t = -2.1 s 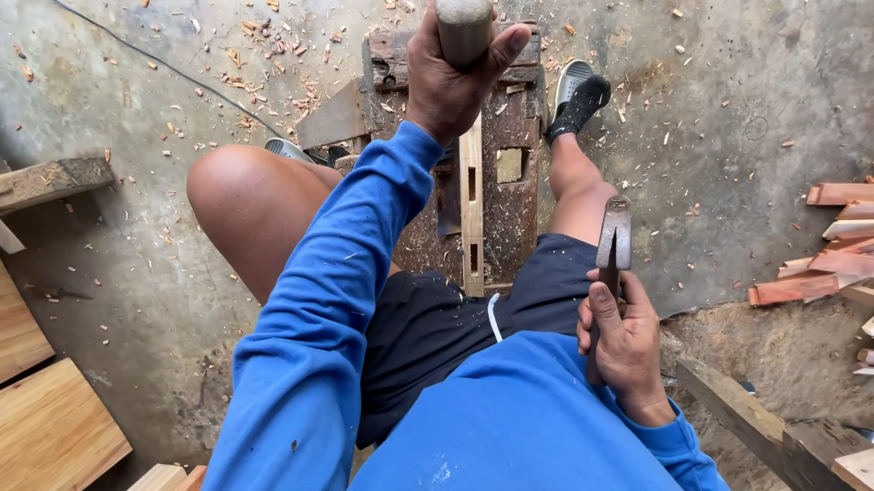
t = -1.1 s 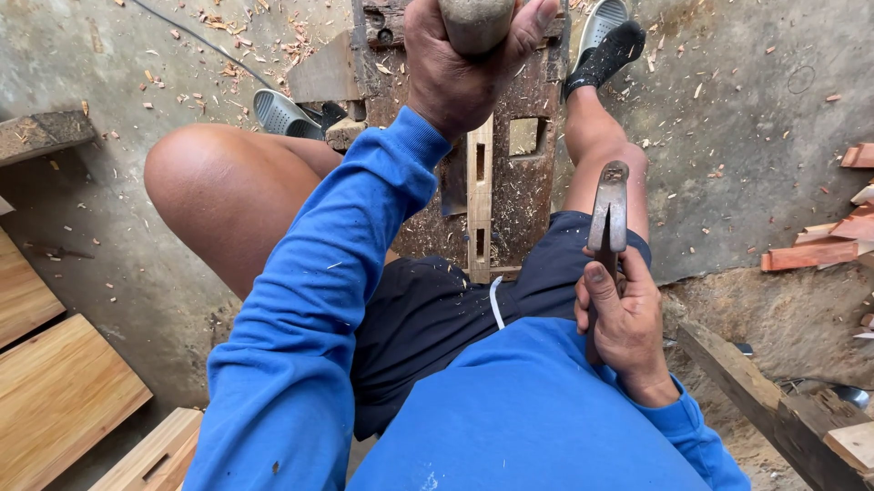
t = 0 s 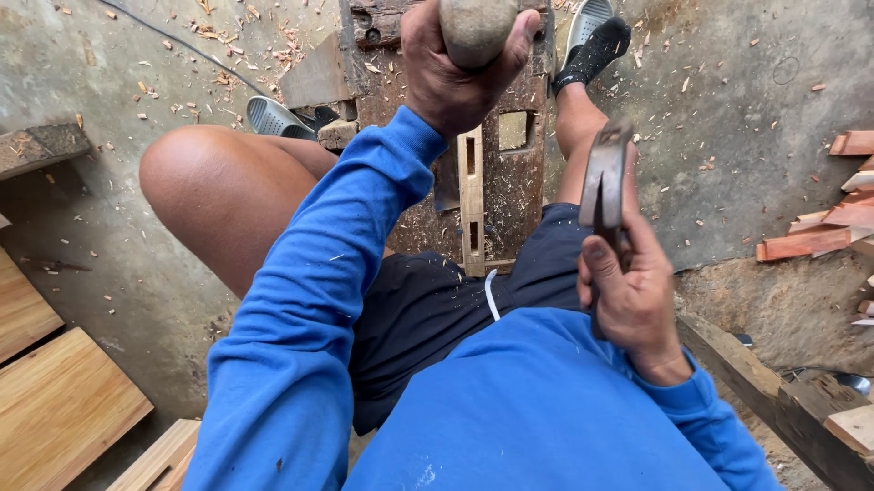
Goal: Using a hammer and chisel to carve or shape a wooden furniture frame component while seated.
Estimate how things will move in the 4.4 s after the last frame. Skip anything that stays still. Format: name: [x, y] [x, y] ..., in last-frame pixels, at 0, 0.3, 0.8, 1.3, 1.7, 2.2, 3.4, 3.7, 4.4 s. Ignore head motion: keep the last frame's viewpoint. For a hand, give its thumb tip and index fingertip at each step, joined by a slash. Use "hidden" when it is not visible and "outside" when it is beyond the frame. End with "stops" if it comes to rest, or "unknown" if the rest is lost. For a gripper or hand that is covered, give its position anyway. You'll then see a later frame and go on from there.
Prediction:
claw hammer: [605, 218] [822, 209] [687, 167] [680, 228] [653, 245] [637, 236] [625, 228] [624, 226] [616, 115]
narrow chisel with bare wooden handle: [475, 38] [491, 36] [480, 51] [421, 52] [452, 50] [477, 39] [459, 32] [449, 45] hidden
left hand: [533, 28]/[516, 10] [542, 30]/[518, 12] [515, 39]/[500, 5] [489, 44]/[466, 17] [524, 42]/[502, 22] [536, 32]/[519, 17] [523, 24]/[506, 18] [513, 36]/[494, 23] [528, 38]/[514, 25]
right hand: [592, 241]/[589, 219] [784, 231]/[736, 154] [571, 188]/[636, 134] [649, 266]/[647, 252] [635, 267]/[624, 262] [621, 264]/[612, 251] [609, 258]/[600, 249] [609, 256]/[600, 246] [624, 219]/[707, 155]

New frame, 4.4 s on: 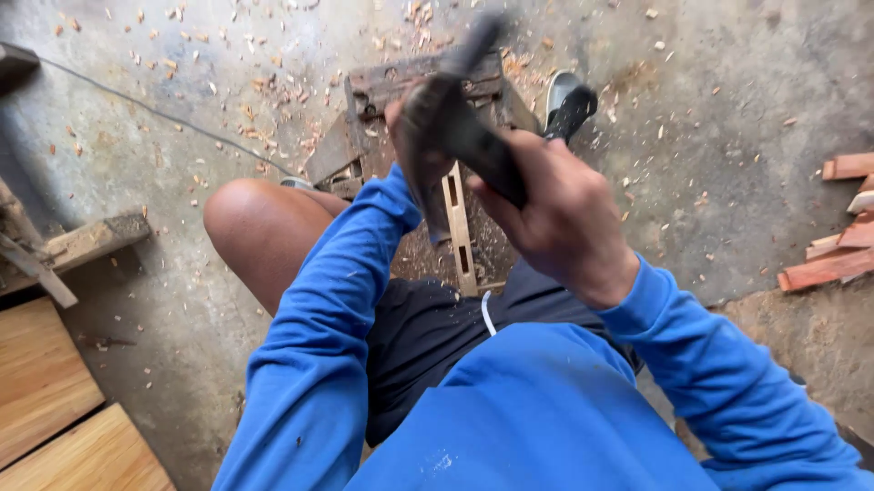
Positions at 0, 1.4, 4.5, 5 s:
claw hammer: [471, 130] [600, 255] [607, 246] [590, 203]
narrow chisel with bare wooden handle: hidden [484, 212] [491, 193] [491, 193]
wide chisel with black-wrapped handle: [436, 215] [436, 215] hidden [455, 75]
left hand: [465, 108]/[452, 101] [492, 167]/[475, 138] unknown
right hand: [495, 193]/[533, 146] [598, 241]/[586, 254] [606, 231]/[598, 247] [585, 204]/[578, 215]

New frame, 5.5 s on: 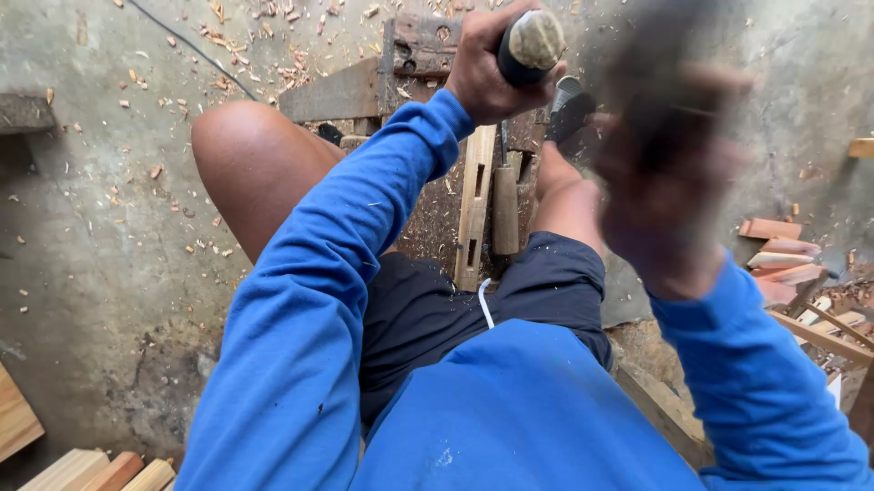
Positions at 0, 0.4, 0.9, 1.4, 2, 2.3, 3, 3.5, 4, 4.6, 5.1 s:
claw hammer: [662, 82] [589, 61] [622, 168] [619, 187] [804, 162] [639, 81] [580, 222] [570, 211] [567, 217] [567, 216] [775, 120]
wide chisel with black-wrapped handle: [526, 52] [520, 53] [545, 23] [545, 37] [539, 50] [530, 61] outside outside [510, 16] [527, 40] [520, 45]
left hand: [560, 72]/[546, 34] [556, 75]/[552, 35] [581, 43]/[569, 5] [575, 57]/[567, 19] [572, 72]/[564, 18] [562, 83]/[555, 51] outside [533, 24]/outside [546, 45]/[520, 14] [570, 64]/[548, 31] [571, 59]/[551, 37]
right hand: [631, 139]/[657, 114] [571, 122]/[614, 103] [597, 202]/[603, 197] [598, 218]/[599, 217] [693, 183]/[719, 147] [603, 133]/[634, 124] [576, 216]/[564, 229] [569, 203]/[555, 215] [566, 207]/[551, 219] [565, 207]/[551, 217] [685, 143]/[680, 119]

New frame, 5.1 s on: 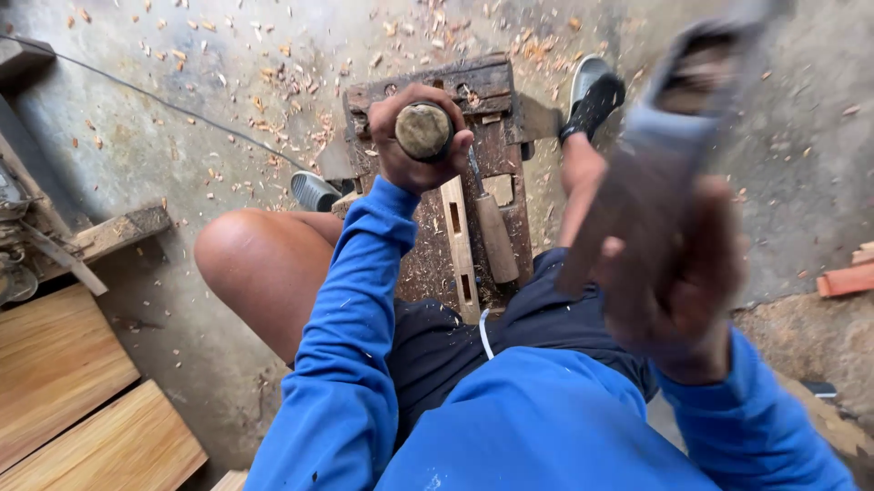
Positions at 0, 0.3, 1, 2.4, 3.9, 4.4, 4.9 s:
claw hammer: [662, 170] [468, 146] [579, 276] [560, 270] stops
wide chisel with black-wrapped handle: [425, 132] [417, 134] [418, 129] [430, 132] [418, 134] [411, 128] [393, 136]
left hand: [475, 131]/[455, 113] [469, 138]/[444, 98] [466, 129]/[446, 115] [478, 132]/[459, 117] [468, 134]/[450, 118] [458, 129]/[439, 112] [443, 131]/[410, 109]
right hand: [562, 214]/[573, 179] [472, 203]/[505, 172] [568, 295]/[566, 301] [548, 290]/[548, 293] stops

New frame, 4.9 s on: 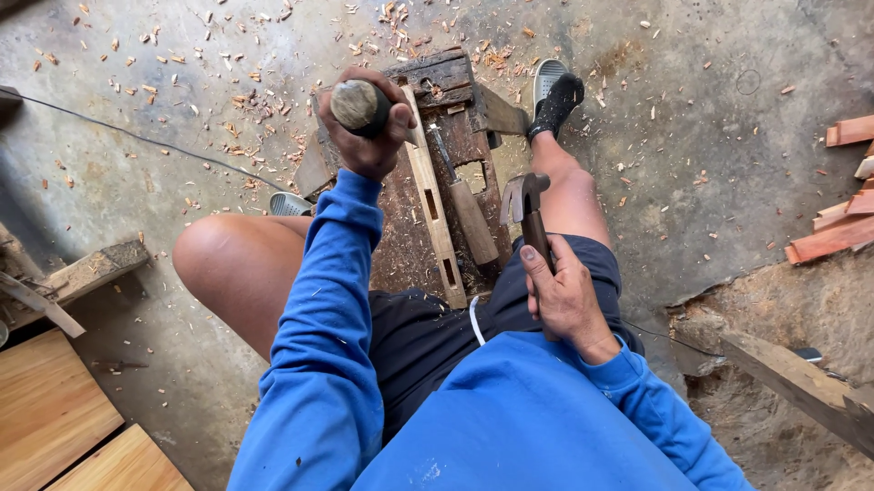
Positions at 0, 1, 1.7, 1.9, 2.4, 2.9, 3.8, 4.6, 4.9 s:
claw hammer: [533, 229] [524, 223] [538, 112] [452, 108] [503, 183] [560, 228] [552, 214] [447, 114] [445, 117]
wide chisel with black-wrapped handle: [363, 110] [399, 102] [410, 103] [421, 124] [344, 69] [377, 101] [379, 103] [410, 105] [414, 97]
left hand: [409, 102]/[376, 84] [441, 96]/[424, 90] [449, 104]/[427, 78] [454, 121]/[428, 85] [392, 61]/[382, 54] [421, 96]/[394, 80] [423, 95]/[387, 72] [436, 98]/[424, 71] [439, 87]/[425, 55]
right hand: [525, 249]/[524, 254] [516, 244]/[520, 251] [488, 171]/[511, 142] [460, 175]/[494, 151] [487, 227]/[506, 200] [549, 246]/[549, 262] [542, 232]/[543, 249] [447, 172]/[484, 147] [452, 174]/[488, 154]

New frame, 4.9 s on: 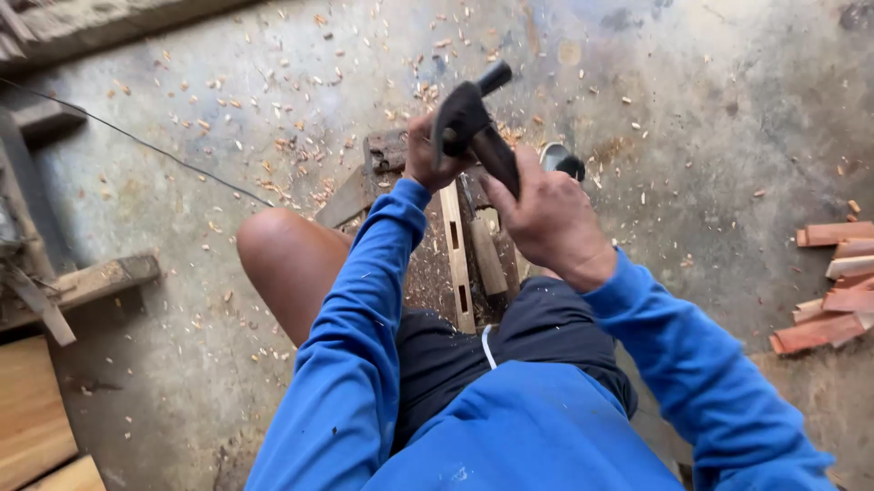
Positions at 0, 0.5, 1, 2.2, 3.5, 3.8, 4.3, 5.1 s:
claw hammer: [488, 143] [569, 304] [567, 319] [568, 305] [467, 132] [524, 185] [533, 189] [627, 147]
wide chisel with black-wrapped handle: [449, 140] [383, 132] [402, 91] [450, 92] [436, 116] [454, 103] stops
left hand: [471, 134]/[461, 110] [355, 96]/[361, 96] [411, 68]/[400, 65] [481, 82]/[463, 72] [472, 112]/[460, 89] [480, 96]/[467, 73] [481, 101]/[466, 75] [478, 109]/[464, 85]
right hand: [490, 186]/[517, 176] [561, 303]/[560, 319] [561, 316]/[557, 331] [563, 302]/[559, 317] [471, 172]/[501, 167] [508, 217]/[527, 225] [520, 218]/[534, 229] [507, 183]/[525, 142]

